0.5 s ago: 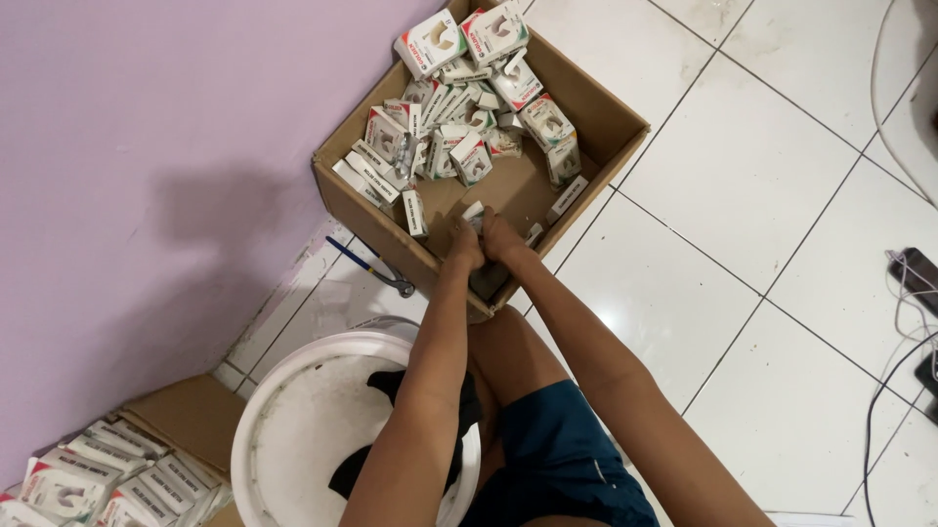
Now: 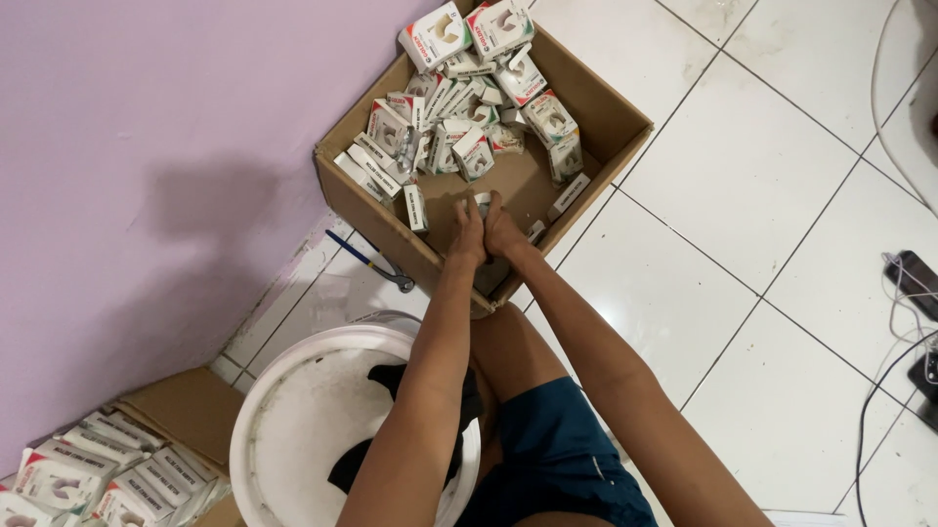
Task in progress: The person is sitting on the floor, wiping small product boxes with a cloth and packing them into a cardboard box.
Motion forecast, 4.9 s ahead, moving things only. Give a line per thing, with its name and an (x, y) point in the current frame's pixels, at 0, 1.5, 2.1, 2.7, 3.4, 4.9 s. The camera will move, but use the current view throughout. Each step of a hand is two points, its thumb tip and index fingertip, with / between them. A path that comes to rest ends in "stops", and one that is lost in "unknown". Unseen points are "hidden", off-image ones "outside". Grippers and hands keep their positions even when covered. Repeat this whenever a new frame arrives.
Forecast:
small white product box: (479, 206) (459, 244) stops
small white product box: (472, 154) (473, 158) (471, 175) (452, 174) (457, 184) hidden
bunch of small white product boxes: (456, 100) (456, 100) (456, 100) (456, 100) (430, 85) (480, 228)
left hand: (476, 254)/(470, 196) (487, 213)/(452, 152) (473, 207)/(454, 161) (439, 180)/(427, 154) (451, 146)/(440, 122) (492, 249)/(461, 190)
right hand: (487, 230)/(489, 194) (478, 153)/(485, 145) (468, 158)/(475, 153) (452, 174)/(469, 157) (435, 97)/(447, 102) (466, 202)/(485, 196)

